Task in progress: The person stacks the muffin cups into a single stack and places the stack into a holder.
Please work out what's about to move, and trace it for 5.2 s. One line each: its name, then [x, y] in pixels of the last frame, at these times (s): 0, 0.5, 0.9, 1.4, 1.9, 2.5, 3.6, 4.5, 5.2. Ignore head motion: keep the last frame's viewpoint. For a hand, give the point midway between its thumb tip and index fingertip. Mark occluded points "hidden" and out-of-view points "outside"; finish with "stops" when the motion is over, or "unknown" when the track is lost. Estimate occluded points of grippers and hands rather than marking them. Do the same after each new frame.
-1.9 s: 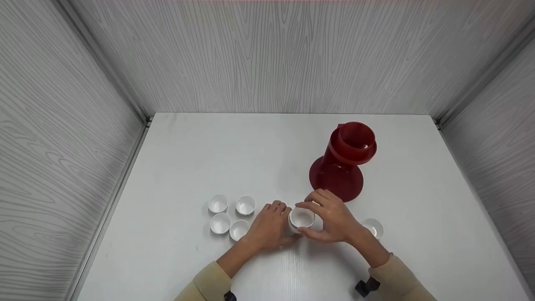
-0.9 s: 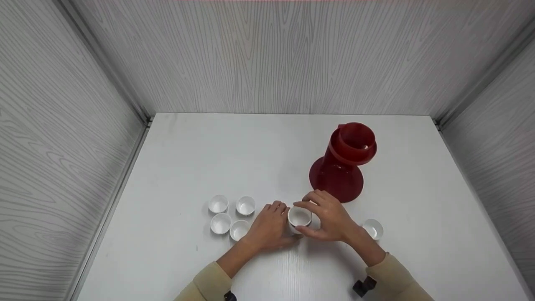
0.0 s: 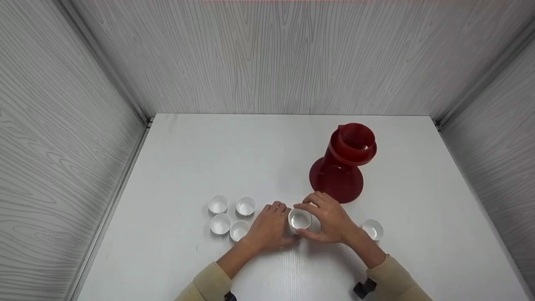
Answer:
right hand: [292, 214] [292, 215] [292, 215] [292, 216] [302, 217] [319, 216] [349, 216] [363, 222] [365, 225]

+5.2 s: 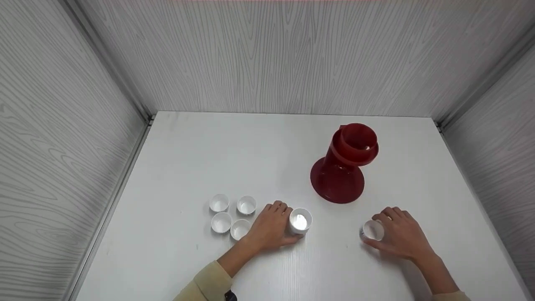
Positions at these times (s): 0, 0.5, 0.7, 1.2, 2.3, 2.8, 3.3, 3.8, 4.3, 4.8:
white muffin cup: [372, 231] [372, 231] [372, 230] [365, 224] [344, 216] [335, 214] [327, 212] [318, 211] [312, 212] [308, 214]
right hand: [365, 225] [366, 226] [365, 225] [358, 219] [336, 211] [327, 210] [319, 208] [310, 207] [304, 209] [300, 211]

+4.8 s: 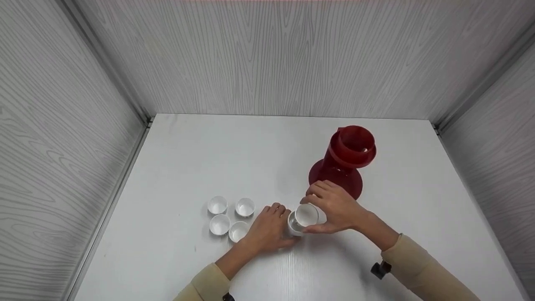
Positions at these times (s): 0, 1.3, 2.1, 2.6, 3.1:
left hand: [290, 222] [290, 222] [289, 222] [286, 221] [273, 215]

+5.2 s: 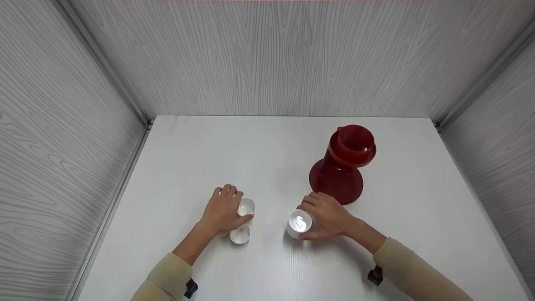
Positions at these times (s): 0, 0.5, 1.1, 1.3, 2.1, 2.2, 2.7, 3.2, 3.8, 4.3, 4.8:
white muffin cup: [245, 207] [245, 207] [248, 206] [250, 207] [266, 210] [268, 210] [277, 211] [283, 211] [293, 214] [297, 216] [299, 219]
left hand: [242, 201] [242, 201] [245, 201] [248, 201] [263, 205] [265, 205] [275, 208] [282, 208] [291, 211] [294, 213] [296, 215]

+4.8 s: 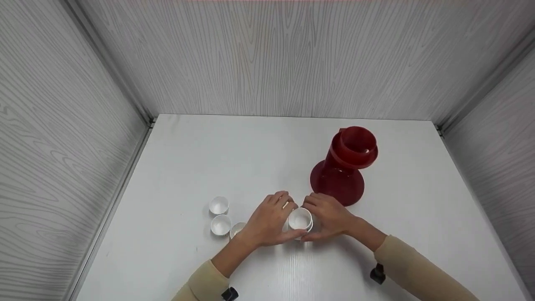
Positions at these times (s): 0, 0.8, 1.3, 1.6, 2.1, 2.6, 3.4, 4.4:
left hand: [297, 215] [295, 218] [295, 218] [294, 218] [284, 217] [264, 215] [243, 223] [240, 228]

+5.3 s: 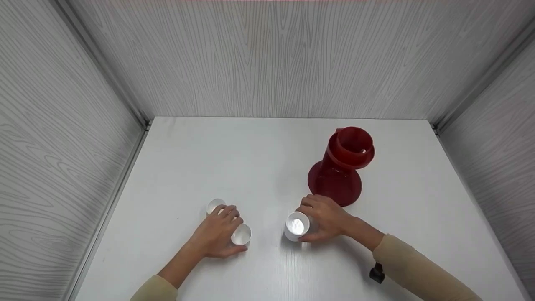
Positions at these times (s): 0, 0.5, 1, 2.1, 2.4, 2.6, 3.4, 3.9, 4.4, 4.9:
white muffin cup: hidden [251, 232] [258, 230] [273, 227] [276, 226] [276, 225] [284, 221] [290, 221] [294, 221] [295, 222]

